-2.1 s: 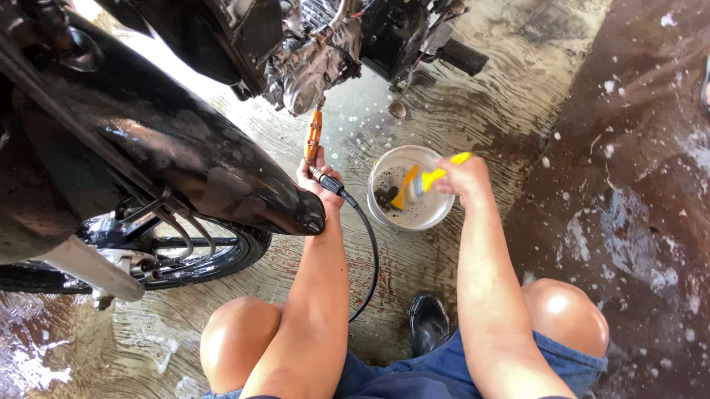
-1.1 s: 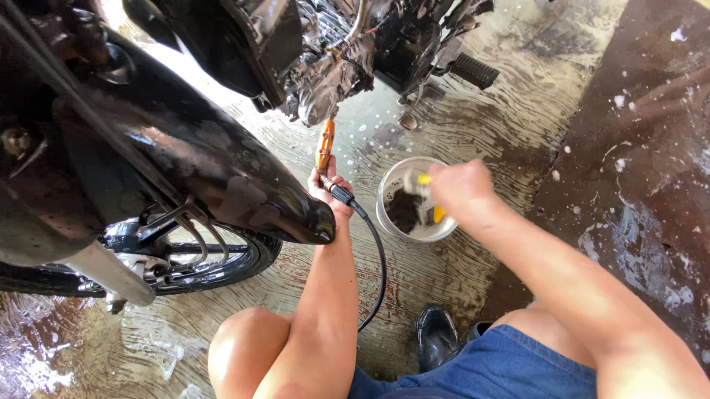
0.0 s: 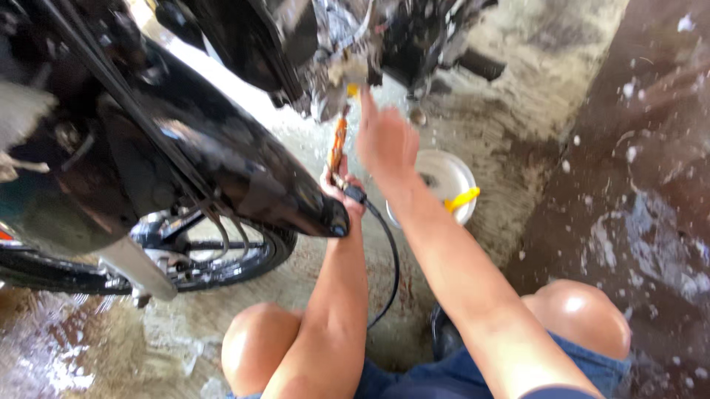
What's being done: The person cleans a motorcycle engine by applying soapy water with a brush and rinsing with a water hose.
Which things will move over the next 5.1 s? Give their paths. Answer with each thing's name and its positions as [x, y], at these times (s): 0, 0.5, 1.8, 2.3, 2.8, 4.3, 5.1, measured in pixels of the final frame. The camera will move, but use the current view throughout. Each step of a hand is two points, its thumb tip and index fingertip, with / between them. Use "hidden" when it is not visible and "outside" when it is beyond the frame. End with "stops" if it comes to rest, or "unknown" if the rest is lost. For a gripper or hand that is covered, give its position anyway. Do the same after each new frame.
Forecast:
yellow-handled paintbrush: [356, 93] [364, 87] [357, 88] [351, 97] [353, 121] [346, 140] [335, 149]
orange spray gun with black hose: [337, 155] [336, 155] [345, 153] [344, 157] [345, 159] [353, 147] [353, 150]
left hand: [327, 168]/[334, 158] [326, 167]/[333, 157] [340, 168]/[352, 156] [342, 165]/[356, 155] [341, 168]/[350, 165] [340, 169]/[348, 164] [335, 172]/[343, 166]
right hand: [364, 138]/[360, 104] [366, 127]/[360, 100] [363, 122]/[361, 95] [361, 128]/[358, 98] [351, 136]/[345, 130] [354, 134]/[350, 143] [342, 149]/[329, 148]

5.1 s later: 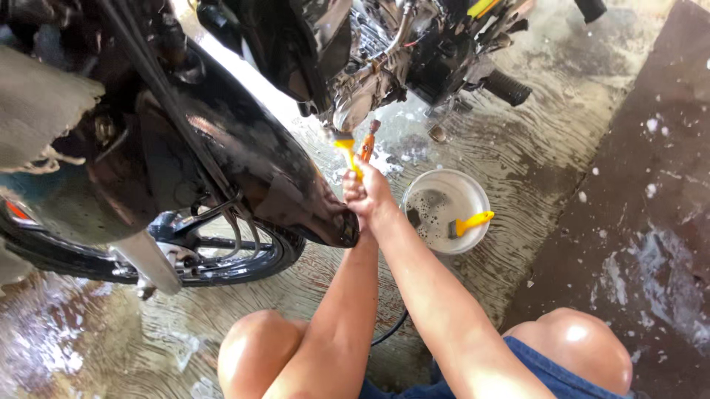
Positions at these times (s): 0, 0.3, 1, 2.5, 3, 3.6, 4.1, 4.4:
yellow-handled paintbrush: [348, 152] [349, 141] [335, 130] [378, 124] [371, 104] stops
orange spray gun with black hose: [366, 152] [369, 143] [363, 133] [366, 159] [364, 161] [360, 168] stops
right hand: [355, 152]/[342, 150] [359, 162]/[348, 177] [345, 137]/[338, 149] [371, 141]/[372, 151] [385, 124]/[379, 95] [374, 139]/[350, 102] [379, 128]/[358, 101] [381, 125]/[375, 94]

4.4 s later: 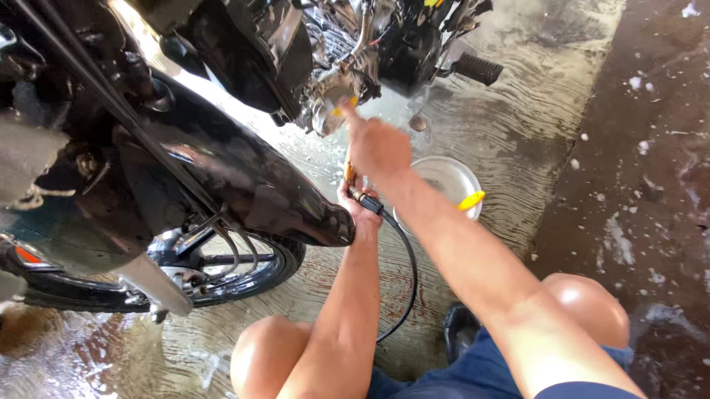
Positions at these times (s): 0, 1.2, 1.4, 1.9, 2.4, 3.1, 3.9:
yellow-handled paintbrush: [345, 107] [365, 75] [378, 81] [370, 74] [373, 81] [376, 87] [365, 108]
right hand: [359, 131]/[349, 102] [369, 86]/[367, 74] [382, 90]/[381, 78] [375, 84]/[373, 80] [379, 91]/[379, 82] [377, 88]/[379, 93] [367, 119]/[369, 101]

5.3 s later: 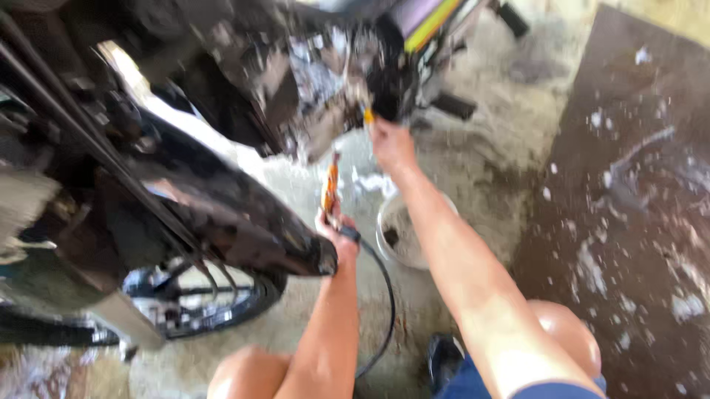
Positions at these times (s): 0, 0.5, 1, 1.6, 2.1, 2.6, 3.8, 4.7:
yellow-handled paintbrush: [369, 116] [372, 77] [367, 84] [373, 67] [391, 127] [432, 89] [436, 65] [464, 151]
orange spray gun with black hose: [330, 195] [331, 193] [334, 195] [332, 188] [332, 197] [333, 200] [329, 198] [348, 207]
left hand: [320, 207]/[333, 198] [322, 208]/[331, 197] [324, 208]/[333, 195] [323, 203]/[338, 191] [323, 212]/[331, 203] [323, 212]/[331, 205] [323, 207]/[329, 202] [350, 200]/[346, 196]
right hand: [369, 118]/[371, 106] [394, 91]/[380, 56] [392, 83]/[379, 55] [385, 94]/[375, 67] [407, 144]/[404, 116] [435, 97]/[432, 82] [417, 113]/[411, 102] [450, 170]/[457, 170]

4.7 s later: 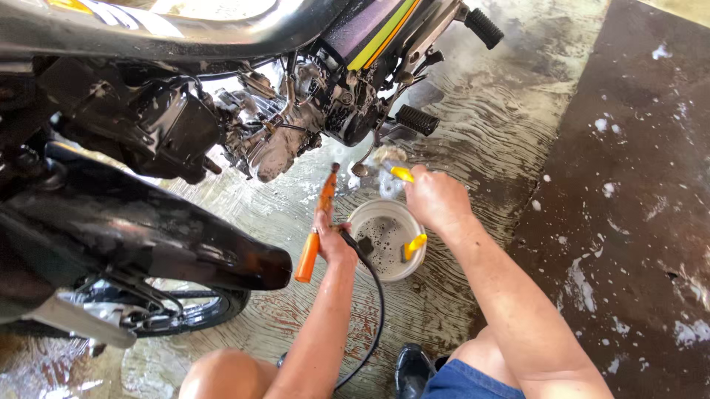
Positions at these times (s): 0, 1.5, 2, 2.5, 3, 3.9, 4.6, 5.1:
yellow-handled paintbrush: [403, 174] [389, 246] [363, 271] stops
orange spray gun with black hose: [319, 219] [346, 131] [354, 138] [361, 143] [364, 151] [361, 149] [357, 145] [355, 145]
left hand: [320, 214]/[319, 208] [350, 123]/[330, 105] [360, 131]/[347, 106] [371, 151]/[348, 108] [375, 161]/[353, 117] [368, 146]/[352, 117] [360, 152]/[340, 109] [359, 141]/[339, 104]
right hand: [408, 186]/[418, 185] [389, 247]/[404, 240] [386, 168]/[356, 181] [377, 199]/[378, 187] [383, 221]/[388, 181] [378, 207]/[376, 166] [374, 203]/[365, 166] [372, 203]/[361, 166]

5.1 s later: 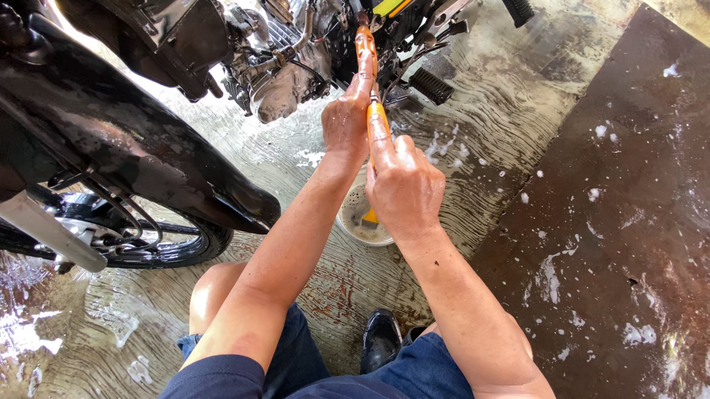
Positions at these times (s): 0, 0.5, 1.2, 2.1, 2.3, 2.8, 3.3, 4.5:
orange spray gun with black hose: [372, 93] [373, 93] [371, 94] [370, 99] [370, 98] [368, 89] [369, 73] [383, 95]
left hand: [374, 94]/[362, 47] [371, 103]/[363, 49] [370, 104]/[362, 53] [364, 109]/[363, 56] [364, 106]/[362, 53] [364, 98]/[361, 45] [368, 83]/[360, 31] [379, 101]/[378, 56]
right hand: [379, 157]/[376, 112] [377, 158]/[376, 112] [371, 162]/[375, 114] [366, 167]/[372, 119] [365, 165]/[371, 118] [365, 155]/[370, 109] [368, 132]/[373, 89] [375, 142]/[393, 107]

